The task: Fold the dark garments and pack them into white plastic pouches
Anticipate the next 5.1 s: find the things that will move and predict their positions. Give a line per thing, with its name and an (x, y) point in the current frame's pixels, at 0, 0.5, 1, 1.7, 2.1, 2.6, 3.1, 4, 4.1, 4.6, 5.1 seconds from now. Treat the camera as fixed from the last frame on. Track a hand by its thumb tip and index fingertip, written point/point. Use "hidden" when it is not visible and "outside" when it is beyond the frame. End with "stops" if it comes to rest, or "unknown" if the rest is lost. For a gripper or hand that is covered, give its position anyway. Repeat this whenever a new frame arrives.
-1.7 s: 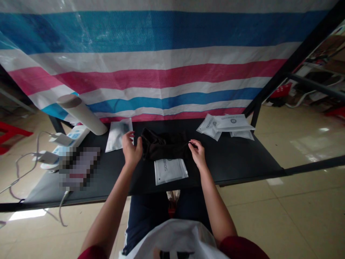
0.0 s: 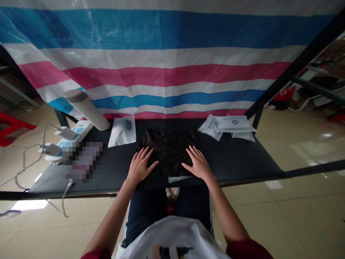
dark garment: (168, 151) (167, 154) (166, 154) (169, 153) (177, 155) (171, 160) (170, 165) (169, 155) stops
left hand: (157, 162)/(154, 149) (143, 157)/(143, 154) (131, 154)/(129, 151) (146, 141)/(145, 145) (175, 149)/(176, 144) (159, 193)/(162, 169) (151, 190)/(159, 179) (151, 159)/(150, 164) (151, 159)/(149, 163) (150, 154)/(143, 149) (157, 154)/(152, 149)
right hand: (183, 164)/(185, 149) (196, 152)/(195, 148) (201, 151)/(198, 152) (199, 153)/(196, 153) (198, 153)/(196, 152) (190, 188)/(186, 168) (198, 188)/(189, 176) (192, 157)/(194, 165) (191, 156)/(193, 164) (189, 154)/(194, 149) (185, 152)/(185, 149)

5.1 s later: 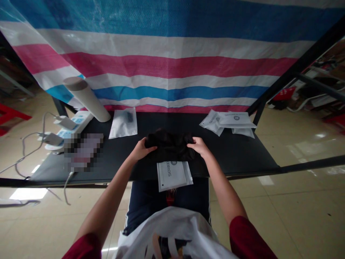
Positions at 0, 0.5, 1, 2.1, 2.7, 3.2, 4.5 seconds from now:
dark garment: (170, 145) (170, 146) (171, 146) (175, 154) (176, 153) (174, 153) (174, 150)
left hand: (158, 147)/(154, 141) (155, 139)/(155, 133) (155, 141)/(149, 143) (150, 156)/(157, 154) (157, 161)/(163, 160) (160, 156)/(157, 149) (170, 186)/(177, 167)
right hand: (186, 145)/(186, 143) (187, 144)/(185, 141) (188, 144)/(185, 140) (199, 154)/(193, 155) (193, 153)/(194, 143) (192, 150)/(191, 146) (178, 166)/(173, 156)

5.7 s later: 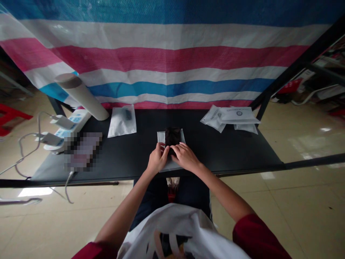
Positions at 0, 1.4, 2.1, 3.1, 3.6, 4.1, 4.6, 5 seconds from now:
dark garment: (172, 138) (193, 135) (179, 156) hidden hidden hidden hidden hidden
white plastic pouch: (170, 152) (169, 155) (164, 148) (171, 152) (170, 151) (172, 160) (162, 134) (142, 120)
left hand: (168, 147)/(167, 146) (169, 158)/(164, 157) (168, 148)/(169, 152) (181, 152)/(180, 155) (179, 169)/(179, 169) (186, 176)/(185, 180) (167, 156)/(168, 148) (161, 137)/(153, 128)
right hand: (172, 155)/(169, 148) (191, 125)/(192, 129) (182, 151)/(178, 147) (173, 143)/(173, 146) (180, 167)/(185, 166) (181, 141)/(186, 143) (184, 136)/(186, 136) (183, 138)/(183, 138)

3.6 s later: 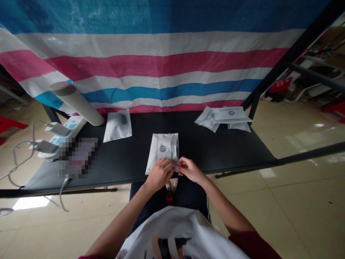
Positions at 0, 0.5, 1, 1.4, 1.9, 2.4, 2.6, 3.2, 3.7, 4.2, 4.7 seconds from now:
white plastic pouch: (163, 153) (167, 161) (157, 137) (138, 124) stops
white plastic pouch: (207, 119) (207, 119) (207, 119) (207, 119) (207, 119) (205, 122) (193, 133) (162, 168) (160, 170) (162, 161) (167, 158)
left hand: (174, 170)/(175, 170) (180, 177)/(181, 181) (163, 158)/(164, 150) (156, 140)/(149, 131) (155, 140)/(146, 132) (154, 143)/(149, 134) (154, 145)/(150, 136) (169, 139)/(168, 138) (170, 142)/(170, 145) (169, 135)/(169, 138) (168, 143)/(166, 134)
right hand: (175, 168)/(180, 167) (176, 143)/(181, 144) (179, 138)/(181, 137) (178, 140)/(179, 139) (210, 134)/(212, 133) (208, 134)/(211, 133) (195, 149)/(195, 149) (177, 160)/(177, 161) (169, 143)/(169, 147) (174, 168)/(174, 174) (182, 158)/(178, 157)

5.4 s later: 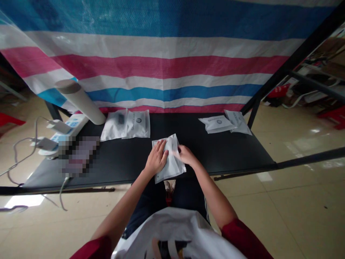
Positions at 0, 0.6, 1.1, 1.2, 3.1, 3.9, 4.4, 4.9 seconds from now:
white plastic pouch: (169, 158) (170, 158) (166, 173) stops
dark garment: hidden (186, 149) (173, 152) (172, 152) (163, 153) (165, 152) (161, 156) (162, 156)
left hand: (168, 152)/(167, 141) (171, 153)/(171, 144) (163, 160)/(153, 141) (163, 160)/(152, 140) (137, 140)/(139, 137) (162, 164)/(153, 145) (122, 150)/(125, 149) (123, 152)/(124, 152)
right hand: (172, 154)/(172, 151) (189, 141)/(184, 146) (185, 149)/(183, 146) (186, 149)/(185, 146) (192, 152)/(190, 154) (177, 165)/(187, 143) (205, 163)/(210, 154) (204, 202)/(206, 194)

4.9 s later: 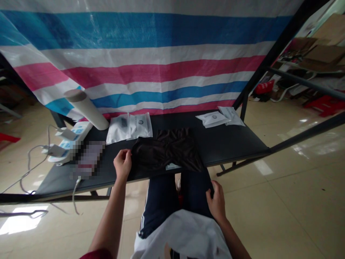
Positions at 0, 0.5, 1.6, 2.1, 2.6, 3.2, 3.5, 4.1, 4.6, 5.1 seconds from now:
dark garment: (166, 152) (166, 151) (167, 152) (167, 151) (166, 151) (165, 150) (166, 148) (177, 147) (177, 149) (177, 154)
left hand: (130, 151)/(131, 152) (129, 151)/(130, 152) (131, 152)/(132, 153) (131, 152)/(132, 153) (131, 152)/(131, 153) (137, 150)/(133, 153) (138, 143)/(134, 151) (163, 148)/(164, 146) (172, 174)/(170, 154) (163, 179)/(167, 166)
right hand: (209, 191)/(211, 182) (201, 192)/(193, 186) unknown

